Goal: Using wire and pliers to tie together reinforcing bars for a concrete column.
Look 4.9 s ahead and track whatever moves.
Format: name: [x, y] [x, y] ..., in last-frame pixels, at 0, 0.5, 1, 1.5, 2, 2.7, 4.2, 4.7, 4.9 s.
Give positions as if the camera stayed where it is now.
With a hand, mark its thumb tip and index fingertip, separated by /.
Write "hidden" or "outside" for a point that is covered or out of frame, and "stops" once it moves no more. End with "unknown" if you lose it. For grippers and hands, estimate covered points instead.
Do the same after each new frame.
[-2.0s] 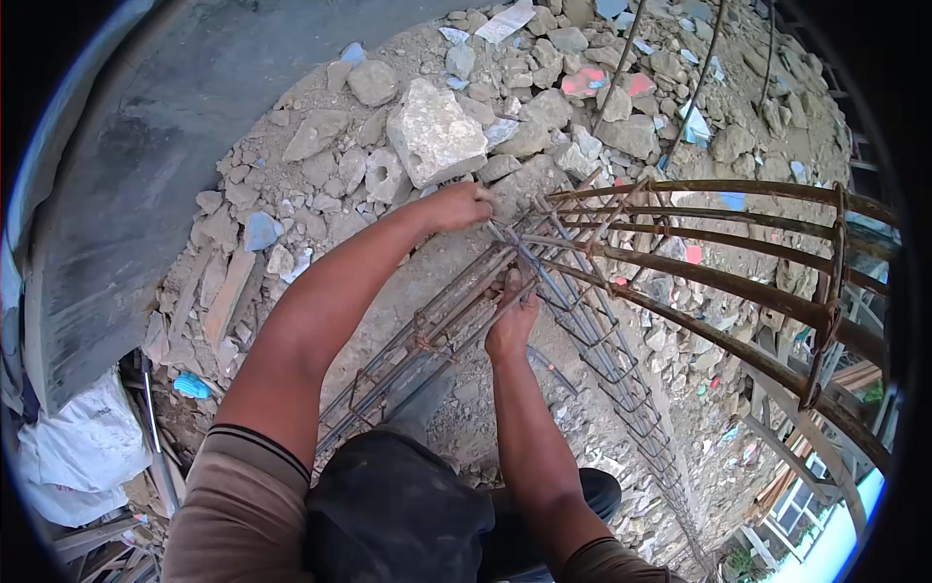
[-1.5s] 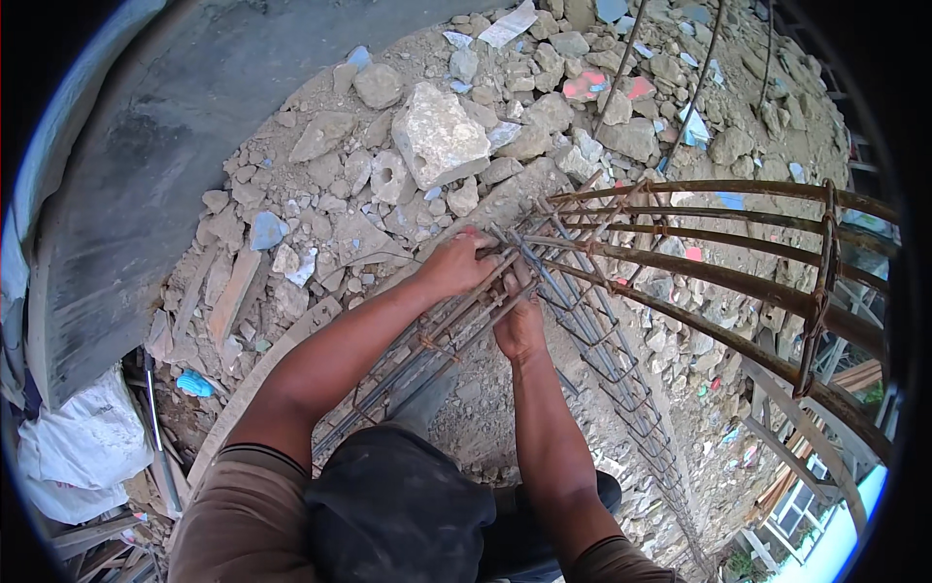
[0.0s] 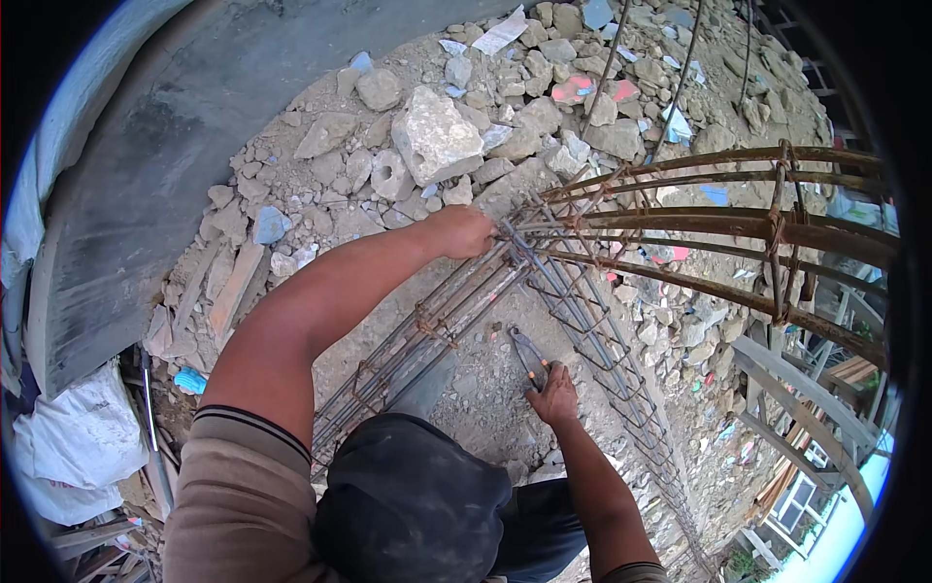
pliers with orange and black handles: [529, 357] [544, 370] [620, 524] hidden [744, 582] [392, 219] [448, 156] [443, 158] [448, 164]
left hand: [482, 244]/[479, 239] [493, 249]/[489, 238] [282, 481]/[281, 477] outside/[249, 579] [179, 506]/[181, 499] [459, 247]/[459, 241] [457, 273]/[436, 278] [438, 268]/[425, 273] [454, 273]/[433, 277]
right hand: [530, 392]/[555, 365] [579, 420]/[582, 384] [617, 492]/[616, 458] [625, 510]/[619, 475] [605, 503]/[606, 467] [358, 331]/[374, 319] [409, 242]/[393, 236] [403, 271]/[411, 298] [405, 245]/[385, 241]

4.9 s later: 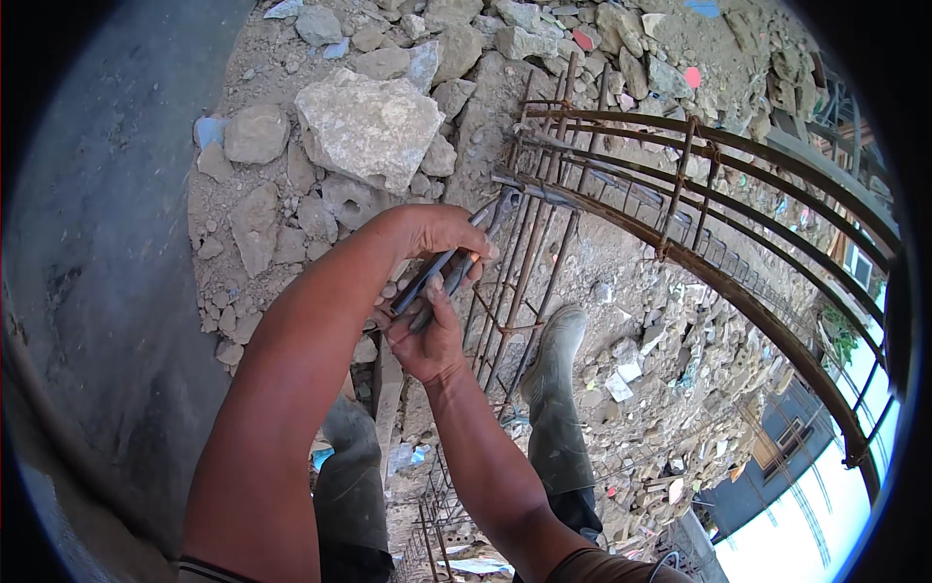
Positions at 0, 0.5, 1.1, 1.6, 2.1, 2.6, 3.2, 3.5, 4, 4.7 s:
pliers with orange and black handles: [457, 259] [452, 252] [455, 267] [450, 266] [499, 260] [499, 353] [532, 421] [531, 457] [628, 367] [599, 313]
thin tie wire: hidden hidden hidden hidden [480, 249] [499, 254] [514, 423] [515, 459] [481, 426] [438, 361]
left hand: [493, 256]/[473, 268] [488, 254]/[460, 257] [477, 260]/[464, 257] [489, 261]/[470, 257] [487, 250]/[479, 247] [510, 260]/[501, 257] [518, 427]/[516, 429] [524, 466]/[542, 456] [476, 446]/[470, 447] [409, 378]/[404, 366]
right hand: [433, 275]/[407, 277] [410, 275]/[400, 266] [433, 271]/[419, 264] [408, 282]/[415, 271] [476, 315]/[473, 309] [512, 417]/[490, 388] [558, 487]/[522, 452] [543, 531]/[510, 504] [632, 433]/[610, 400] [476, 359]/[486, 354]

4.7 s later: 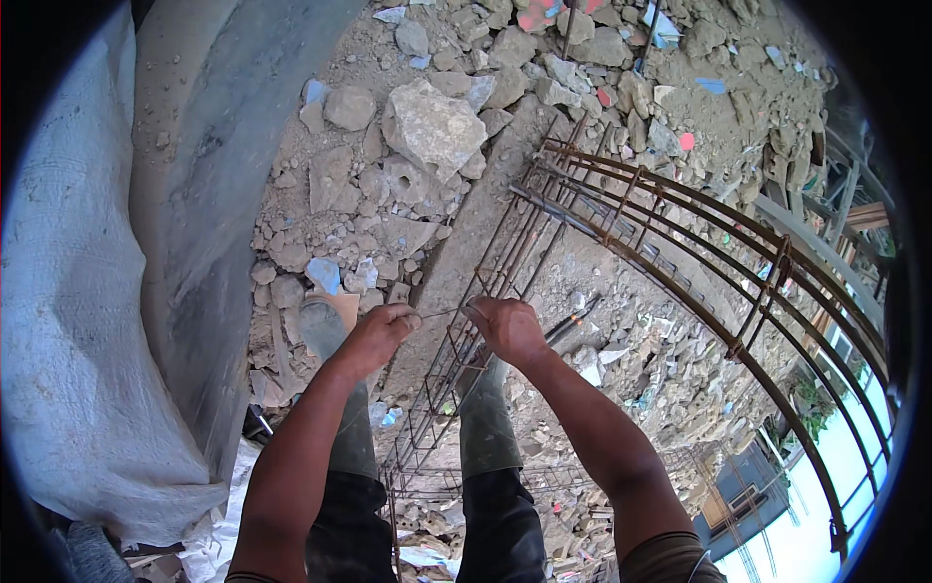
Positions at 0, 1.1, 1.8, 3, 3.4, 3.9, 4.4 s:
thin tie wire: [440, 312] [500, 174] [523, 158] hidden hidden [501, 208] [502, 204]
left hand: [416, 318]/[410, 313] [475, 184]/[478, 172] [502, 162]/[509, 152] [524, 168]/[518, 165] [513, 173]/[516, 173] [519, 167]/[513, 160] [496, 180]/[486, 175]
right hand: [470, 315]/[478, 315] [486, 210]/[503, 214] [497, 201]/[515, 204] [505, 200]/[526, 211] [481, 197]/[501, 200] [478, 211]/[504, 206] [495, 228]/[487, 221]

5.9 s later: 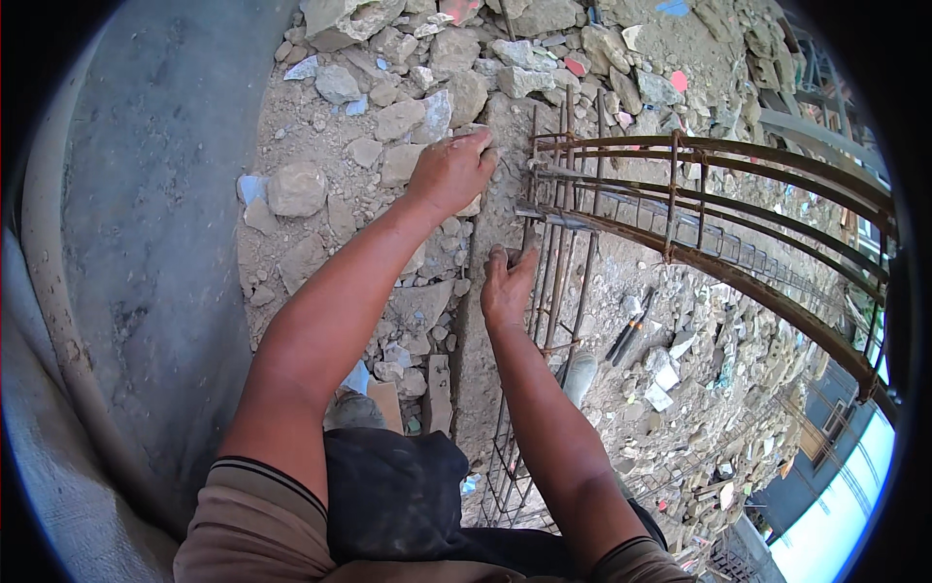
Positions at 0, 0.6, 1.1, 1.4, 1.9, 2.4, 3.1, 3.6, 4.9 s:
thin tie wire: [521, 233] [447, 212] [471, 202] [506, 167] [518, 200] [518, 198] [521, 211] [517, 214] [519, 219]
left hand: [490, 153]/[483, 144] [450, 197]/[434, 196] [458, 192]/[455, 183] [485, 169]/[484, 156] [511, 182]/[503, 180] [505, 179]/[515, 177] [514, 190]/[521, 184] stops
right hand: [493, 252]/[517, 240] [459, 233]/[458, 229] [476, 222]/[471, 225] [496, 246]/[524, 235] [500, 232]/[530, 224] [502, 236]/[525, 234] [509, 223]/[518, 224] [519, 222]/[507, 221] [527, 231]/[513, 230]

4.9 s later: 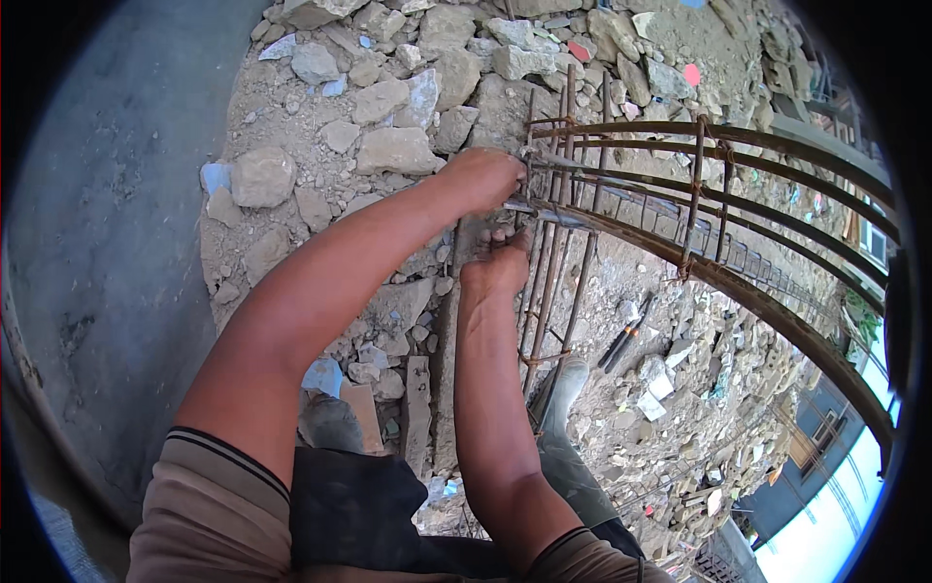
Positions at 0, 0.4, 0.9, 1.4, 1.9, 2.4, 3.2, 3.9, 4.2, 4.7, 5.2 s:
pliers with orange and black handles: [628, 332] [628, 332] [628, 332] [628, 332] [628, 332] [636, 335] [474, 326] [467, 276] [476, 278] [475, 284] [477, 273]
thin tie wire: [517, 213] [514, 211] [513, 228] [517, 236] [530, 249] [501, 280] [497, 223] [498, 232] [458, 173] [392, 119] [392, 119]
left hand: [509, 183]/[514, 177] [491, 195]/[498, 188] [494, 232]/[499, 221] [506, 222]/[491, 216] [506, 226]/[499, 226] [514, 216]/[516, 223] [495, 222]/[490, 228] [481, 235]/[472, 232] [448, 196]/[439, 188] [509, 268]/[473, 244] [499, 275]/[481, 272]
right hand: [526, 226]/[510, 225] [523, 223]/[516, 227] [520, 235]/[504, 216] [502, 236]/[499, 231] [482, 283]/[500, 260] [612, 340]/[631, 344] [467, 359]/[469, 333] [438, 296]/[437, 290] [461, 296]/[460, 281] [463, 294]/[461, 277] [440, 293]/[445, 288]

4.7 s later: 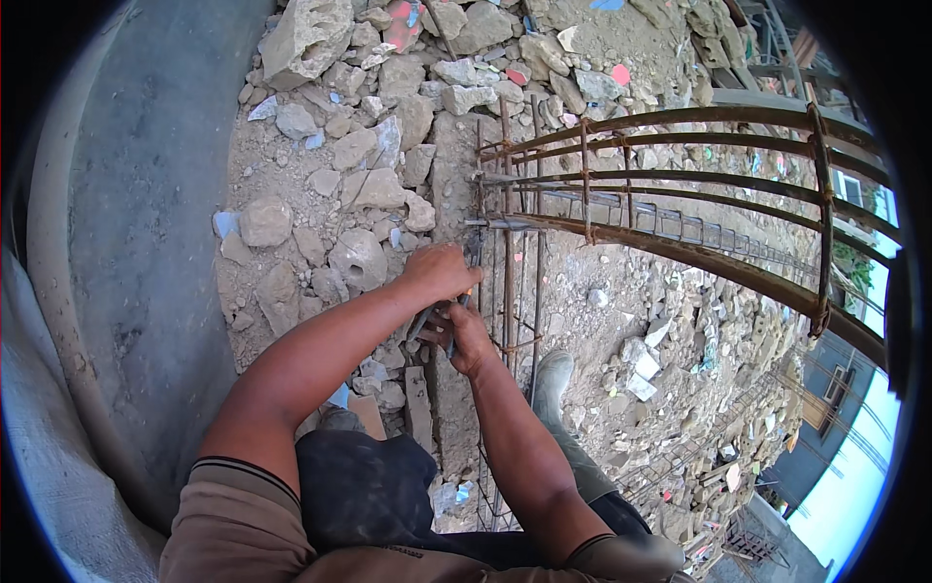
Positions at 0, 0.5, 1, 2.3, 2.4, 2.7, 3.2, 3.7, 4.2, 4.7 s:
pliers with orange and black handles: [453, 296] [454, 286] [439, 289] [461, 283] [451, 293] [466, 285] [445, 323] [451, 313] [462, 284] [457, 277]
thin tie wire: [368, 169] [368, 169] [368, 169] [368, 169] [368, 169] [368, 169] [368, 169] [368, 169] [378, 149] [386, 134]
left hand: [479, 277]/[447, 262] [472, 285]/[458, 285] [470, 282]/[456, 287] [479, 287]/[460, 284] [477, 278]/[468, 287] [466, 276]/[448, 279] [359, 182]/[350, 165] [427, 225]/[426, 237] [364, 170]/[359, 155] [379, 139]/[373, 132]
right hand: [444, 306]/[441, 292] [424, 306]/[429, 303] [436, 306]/[428, 313] [443, 317]/[449, 315] [444, 313]/[440, 312] [438, 308]/[435, 308] [435, 367]/[439, 353] [433, 347]/[438, 323] [434, 327]/[438, 309] [435, 311]/[436, 298]

